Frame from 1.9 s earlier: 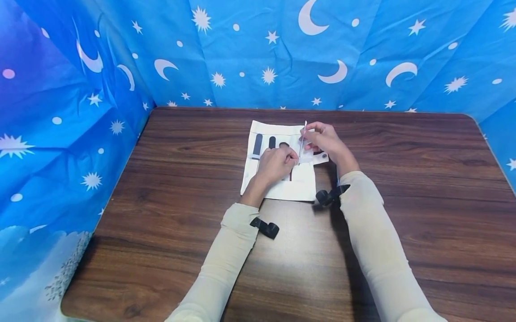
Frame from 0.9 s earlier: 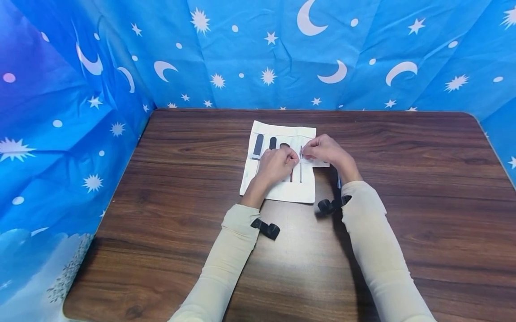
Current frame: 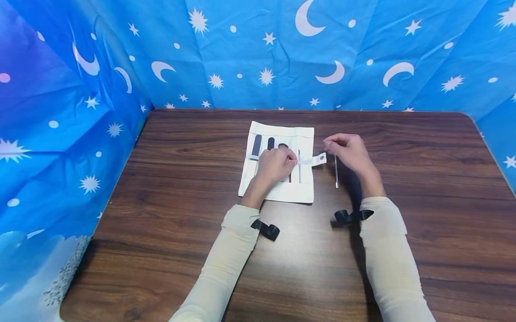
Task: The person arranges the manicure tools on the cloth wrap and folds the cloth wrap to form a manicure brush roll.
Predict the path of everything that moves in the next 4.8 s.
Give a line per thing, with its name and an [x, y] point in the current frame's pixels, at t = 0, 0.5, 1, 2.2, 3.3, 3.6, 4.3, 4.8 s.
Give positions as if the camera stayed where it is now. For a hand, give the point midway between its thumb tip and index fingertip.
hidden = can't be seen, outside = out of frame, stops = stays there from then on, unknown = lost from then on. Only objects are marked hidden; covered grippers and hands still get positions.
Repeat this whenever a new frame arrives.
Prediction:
silver metal cuticle pusher: [336, 169] [336, 169] [342, 169] [338, 151] [313, 141] [311, 144] [308, 163] [307, 166]
right hand: [329, 143] [343, 159] [342, 165] [338, 144] [316, 135] [315, 132] [316, 147] [314, 156]

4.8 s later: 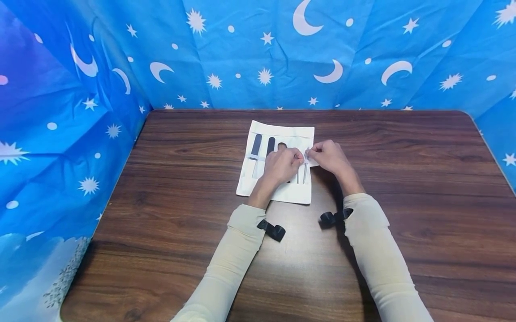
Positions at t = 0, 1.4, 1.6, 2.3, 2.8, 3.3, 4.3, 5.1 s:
white cloth tool wrap: [277, 163] [280, 163] [286, 164] [308, 167] [308, 169] [308, 167] [305, 160] [305, 159]
slim silver manicure tool: [298, 173] [300, 164] [306, 160] [311, 149] stops
silver metal cuticle pusher: [306, 165] [307, 164] [312, 158] [309, 143] stops
left hand: [306, 160] [256, 127] [252, 139] [269, 197] [263, 195] [271, 183] [270, 163] [274, 169]
right hand: [313, 155] [316, 203] [333, 190] [349, 140] [358, 158] [355, 190] [350, 165] [345, 166]

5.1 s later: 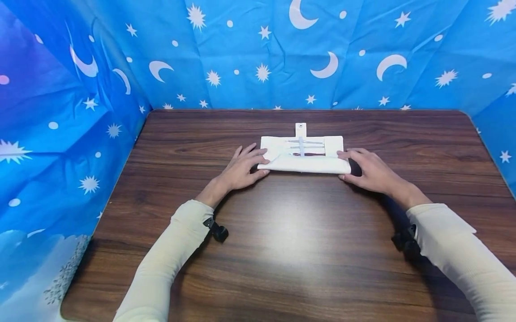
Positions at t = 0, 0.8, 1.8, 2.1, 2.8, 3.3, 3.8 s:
left hand: [272, 167] [268, 154] [300, 153] [299, 153] [298, 155] stops
right hand: [342, 165] [347, 153] [324, 130] [309, 128] [304, 142] [304, 151] [305, 155]

